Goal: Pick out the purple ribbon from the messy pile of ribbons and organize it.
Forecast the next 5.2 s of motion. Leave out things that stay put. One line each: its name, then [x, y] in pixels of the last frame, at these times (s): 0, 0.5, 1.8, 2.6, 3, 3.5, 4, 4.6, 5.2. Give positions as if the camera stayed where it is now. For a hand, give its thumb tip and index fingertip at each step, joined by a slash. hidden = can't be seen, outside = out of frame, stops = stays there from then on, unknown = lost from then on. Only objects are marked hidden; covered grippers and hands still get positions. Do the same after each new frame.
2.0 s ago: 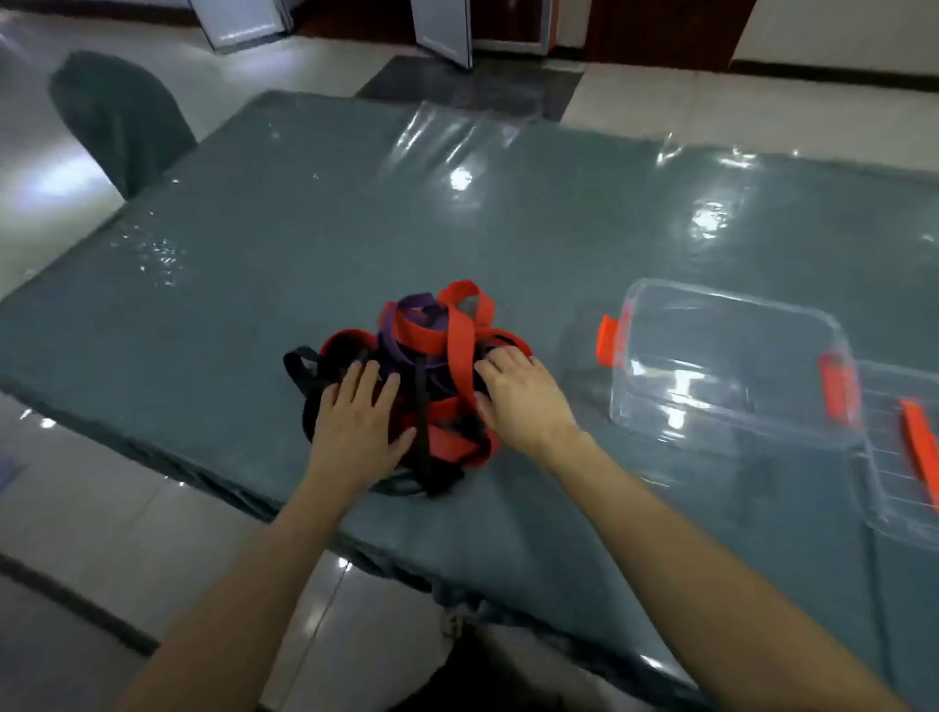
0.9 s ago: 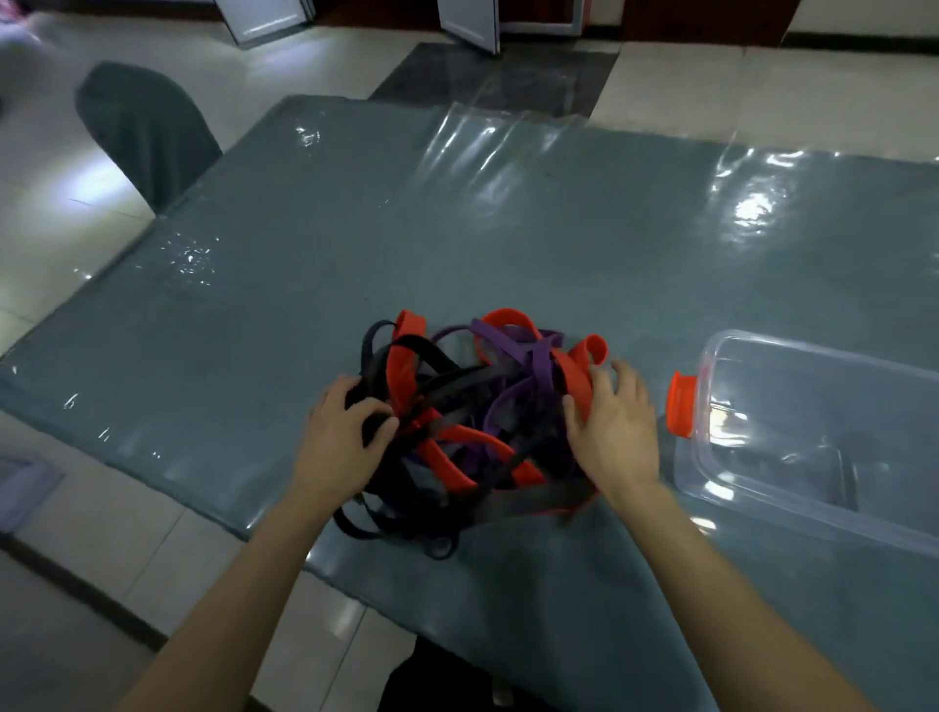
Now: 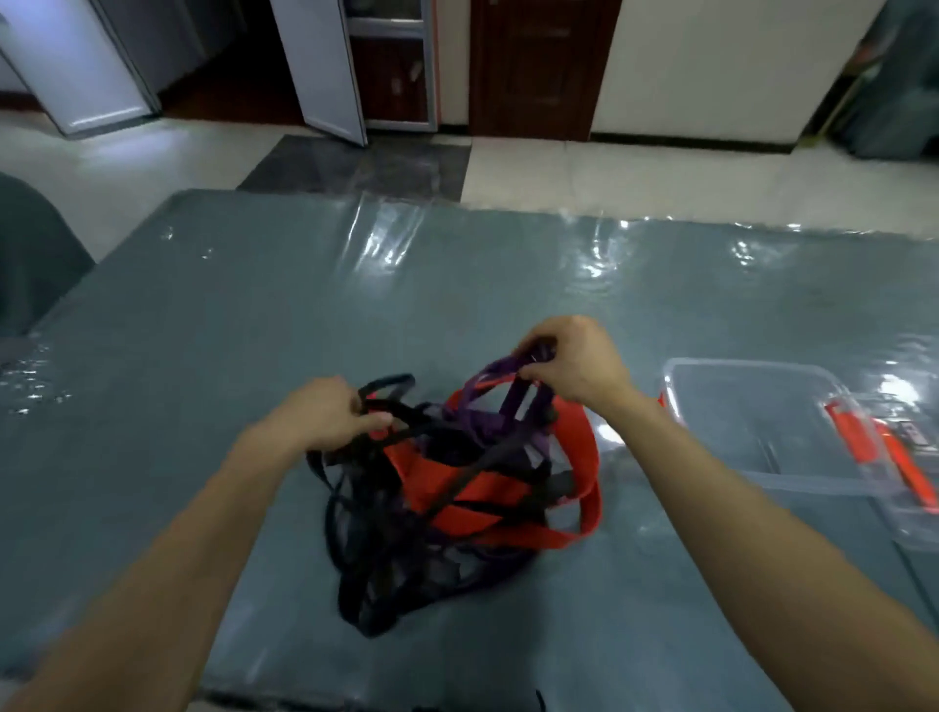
purple ribbon: [506, 393] [557, 350] [605, 334] [668, 298] [692, 450] [666, 556] [710, 432] [719, 378] [756, 389]
red ribbon: [491, 477] [504, 486] [587, 494] [548, 532] [518, 509] [480, 460] [443, 457] stops
wide black ribbon: [411, 529] [421, 554] stops
left hand: [391, 418]/[348, 430] [516, 388]/[510, 314] [579, 215]/[631, 179] [579, 280]/[562, 287] [532, 479]/[560, 442] [452, 388]/[399, 362] [601, 505]/[600, 454] [779, 289]/[776, 259] [800, 255]/[814, 241]
right hand: [527, 376]/[524, 358] [581, 289]/[577, 239] [614, 248]/[617, 238] [747, 161]/[745, 197] [735, 423]/[736, 427] [671, 515]/[671, 534] [860, 427]/[822, 411] [787, 392]/[787, 310] [850, 374]/[838, 356]

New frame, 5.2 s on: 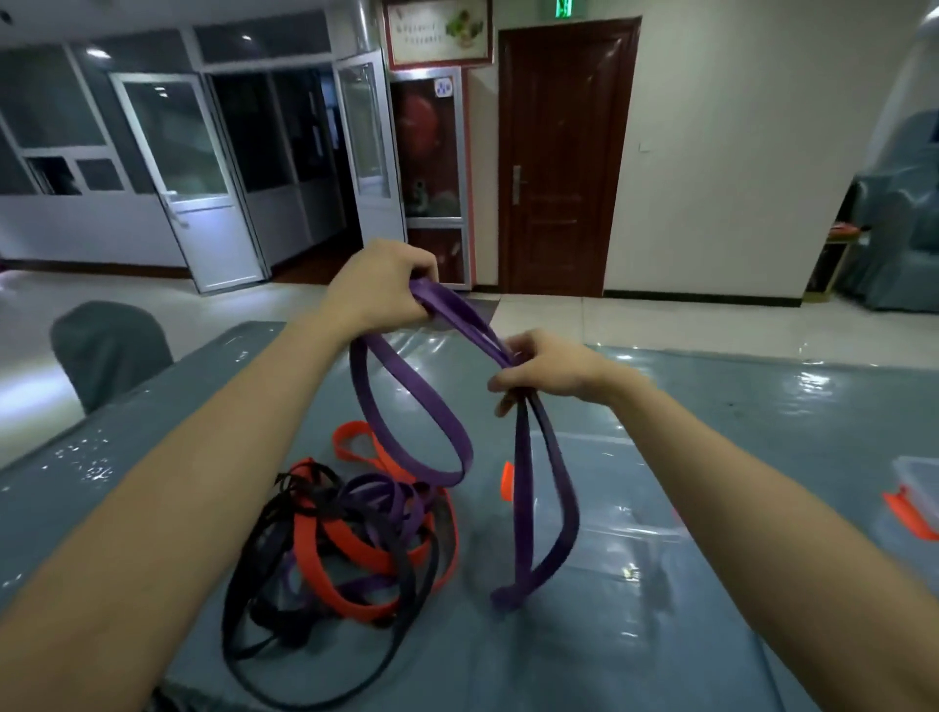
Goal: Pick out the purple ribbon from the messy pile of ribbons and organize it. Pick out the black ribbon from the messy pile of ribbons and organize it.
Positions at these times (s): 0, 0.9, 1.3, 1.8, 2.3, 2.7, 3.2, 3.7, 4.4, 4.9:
purple ribbon: [469, 404] [523, 391] [643, 399] [734, 581] [738, 604] [719, 614] [736, 626] stops
red ribbon: [367, 536] [367, 536] [367, 536] [367, 536] [367, 536] [367, 536] [367, 536] [367, 536] [367, 536] [365, 500]
wide black ribbon: [301, 580] [301, 580] [301, 580] [301, 580] [301, 580] [301, 580] [301, 580] [301, 580] [277, 573] [284, 556]
thin black ribbon: hidden hidden hidden hidden hidden hidden [337, 644] [337, 644] [337, 644] [345, 612]
left hand: [435, 312]/[426, 302] [502, 296]/[500, 296] [652, 482]/[648, 479] [786, 491]/[777, 490] [765, 610]/[715, 570] [763, 653]/[735, 625] [626, 623]/[616, 614] [379, 637]/[388, 537] [332, 580]/[314, 569] [327, 538]/[328, 534]
right hand: [493, 383]/[495, 376] [500, 214]/[514, 225] [707, 164]/[716, 185] [851, 671]/[830, 648] [821, 670]/[836, 644] [791, 690]/[783, 681] [735, 669]/[732, 666] [426, 545]/[440, 535] [363, 504]/[393, 494] [392, 459]/[404, 454]

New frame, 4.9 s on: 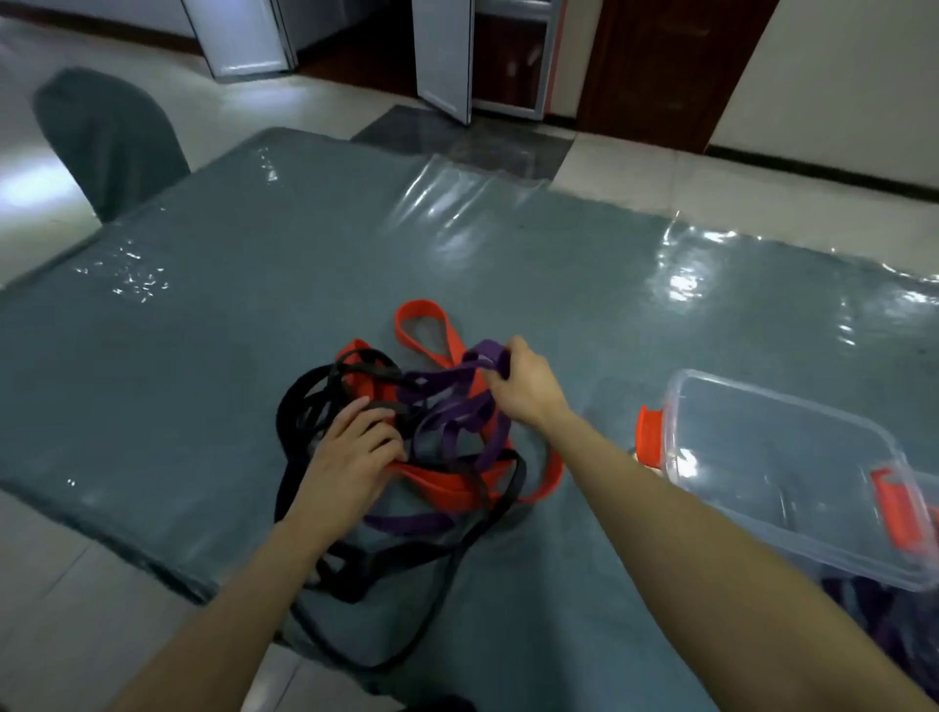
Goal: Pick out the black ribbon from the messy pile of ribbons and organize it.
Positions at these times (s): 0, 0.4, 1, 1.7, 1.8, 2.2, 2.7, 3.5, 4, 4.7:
purple ribbon: [458, 408] [518, 274] [591, 217] [663, 269] [651, 262] [593, 294] [612, 308] [676, 311] [700, 521] [808, 710]
red ribbon: [448, 426] [430, 380] [443, 395] [435, 436] stops
wide black ribbon: [345, 484] [343, 466] [354, 458] [436, 618] stops
thin black ribbon: [425, 573] [437, 477] [454, 499] [507, 345] [483, 319] [431, 267] [417, 385] [543, 364] [535, 505] [545, 546]
left hand: [397, 464]/[398, 460] [350, 334]/[362, 299] [397, 361]/[425, 311] [495, 301]/[487, 302] [494, 260]/[489, 243] [433, 95]/[423, 74] [412, 337]/[405, 297] [580, 196]/[599, 190] [518, 455]/[547, 463] [710, 677]/[693, 626]
right hand: [485, 376]/[502, 371] [555, 188]/[562, 197] [669, 60]/[667, 80] [811, 80]/[803, 85] [765, 125]/[763, 129] [701, 181]/[705, 194] [649, 207]/[656, 197] outside outside outside

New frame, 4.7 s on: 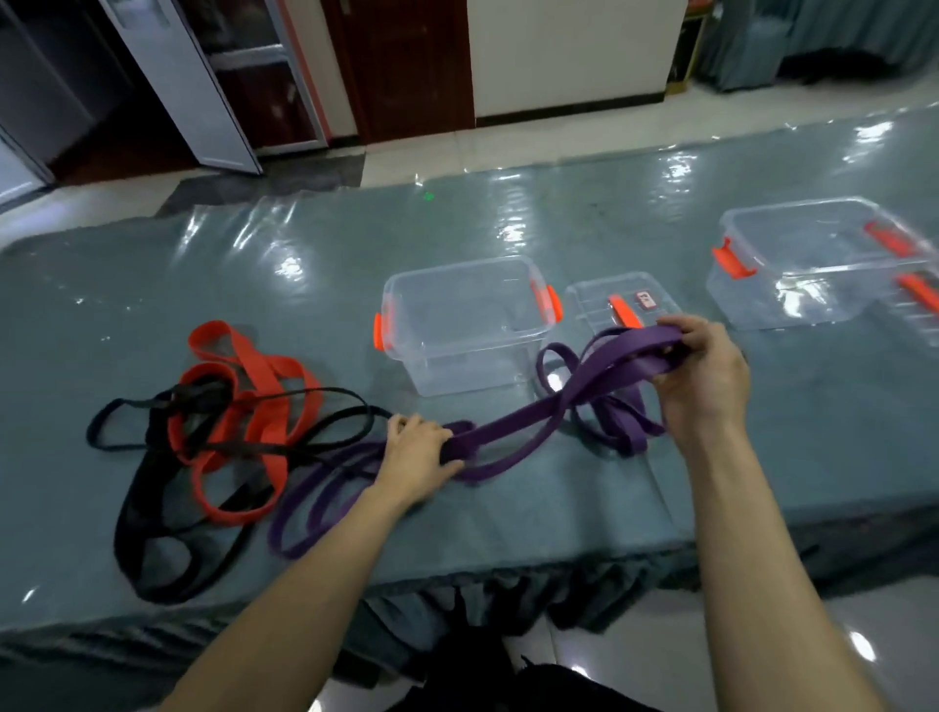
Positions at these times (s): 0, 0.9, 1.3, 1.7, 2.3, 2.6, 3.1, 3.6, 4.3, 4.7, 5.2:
purple ribbon: [491, 433] [506, 440] [490, 459] [504, 451] [523, 446] [518, 458] [542, 383] [533, 322] [510, 440] [478, 377] [480, 255]
thin black ribbon: [315, 433] [334, 441] [342, 445] [339, 441] [368, 457] [367, 462] [343, 350] [353, 343] [358, 366] [272, 278] [192, 109]
left hand: [466, 459]/[453, 437] [405, 486]/[408, 425] [373, 476]/[387, 468] [413, 461]/[405, 442] [429, 452]/[416, 465] [387, 484]/[402, 435] [320, 363]/[319, 349] [363, 351]/[359, 339] [373, 321]/[373, 335] [249, 221]/[259, 233] [171, 55]/[171, 70]
right hand: [676, 346]/[652, 330] [548, 411]/[559, 385] [558, 443]/[558, 417] [472, 515]/[496, 429] [558, 452]/[571, 436] [546, 479]/[585, 433] [577, 339]/[580, 343] [571, 287]/[578, 261] [490, 406]/[483, 354] [460, 291]/[472, 291] outside/[519, 14]

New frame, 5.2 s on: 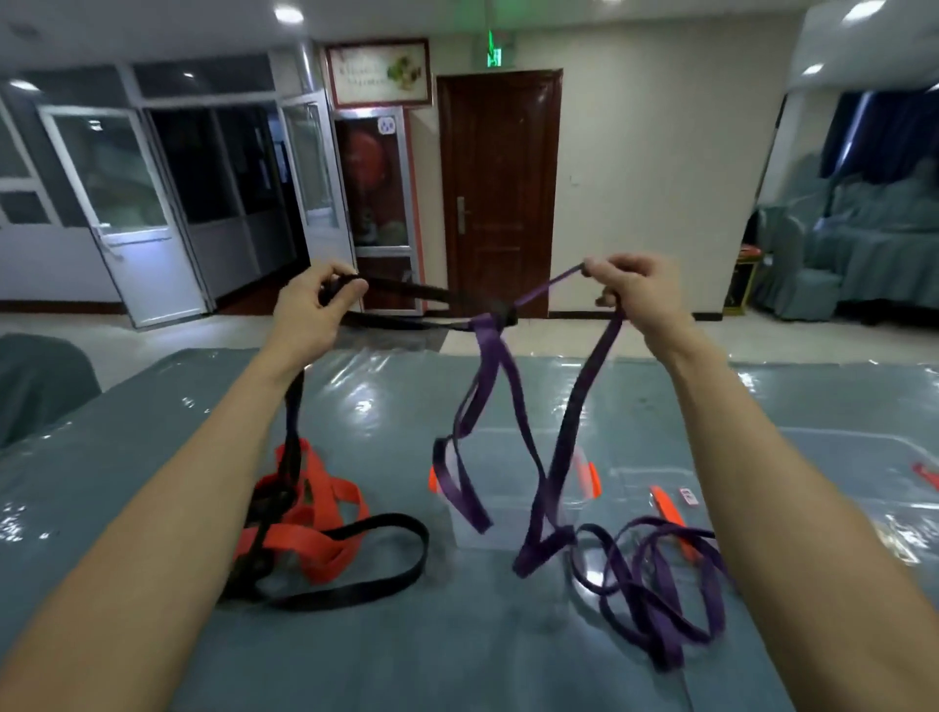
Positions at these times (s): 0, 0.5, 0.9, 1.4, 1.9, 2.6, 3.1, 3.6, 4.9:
purple ribbon: [528, 426] [496, 437] [507, 446] [539, 463] [480, 573] [459, 609] [481, 499] [494, 447] [516, 422]
thin black ribbon: [367, 308] [382, 358] [353, 338] [360, 377] [389, 454] [321, 520] [345, 507] [346, 556] [328, 593]
left hand: [368, 284]/[364, 289] [412, 380]/[401, 362] [368, 338]/[357, 329] [370, 386]/[367, 374] [409, 427]/[417, 423] [330, 485]/[343, 476] [360, 492]/[373, 467] [363, 542]/[384, 520] [498, 461]/[459, 450]
right hand: [572, 268]/[574, 283] [551, 247]/[558, 271] [612, 258]/[610, 288] [686, 349]/[673, 375] [548, 494]/[553, 503] [406, 563]/[379, 540] [413, 407]/[440, 409] [472, 314]/[483, 327] [512, 352]/[503, 329]

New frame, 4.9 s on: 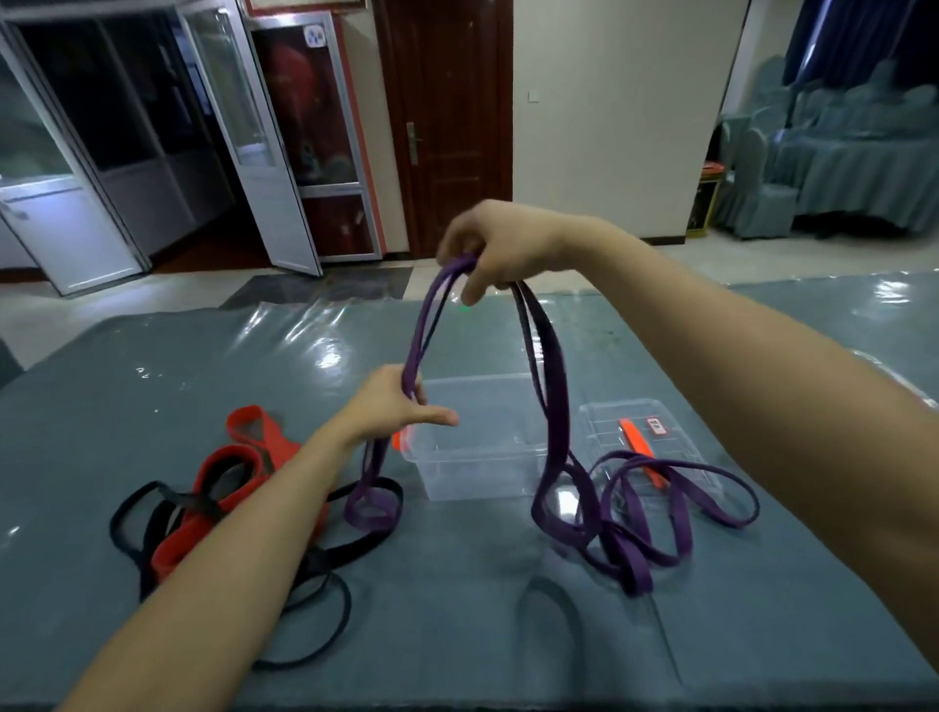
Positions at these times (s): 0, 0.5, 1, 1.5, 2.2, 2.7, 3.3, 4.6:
purple ribbon: [653, 511] [653, 511] [653, 511] [647, 517] [613, 537] stops
purple ribbon: [477, 374] [539, 409] [650, 453] [634, 513] [626, 515] stops
wide black ribbon: [242, 543] [242, 543] [242, 543] [242, 543] [242, 543] [242, 543] [222, 466] [308, 369]
thin black ribbon: [301, 587] [301, 587] [301, 587] [301, 587] [301, 587] [301, 587] [270, 519] [302, 546]
left hand: [459, 421]/[417, 410] [544, 455]/[551, 446] [618, 405]/[608, 381] [601, 495]/[587, 482] [370, 575]/[360, 553] [237, 621]/[181, 545] [203, 430]/[190, 437] [338, 367]/[321, 362]
right hand: [464, 299]/[452, 272] [540, 270]/[552, 263] [703, 519]/[690, 537] [682, 538]/[686, 541] [505, 575]/[504, 566] [297, 620]/[336, 510] [256, 477]/[310, 484] [423, 369]/[440, 341]

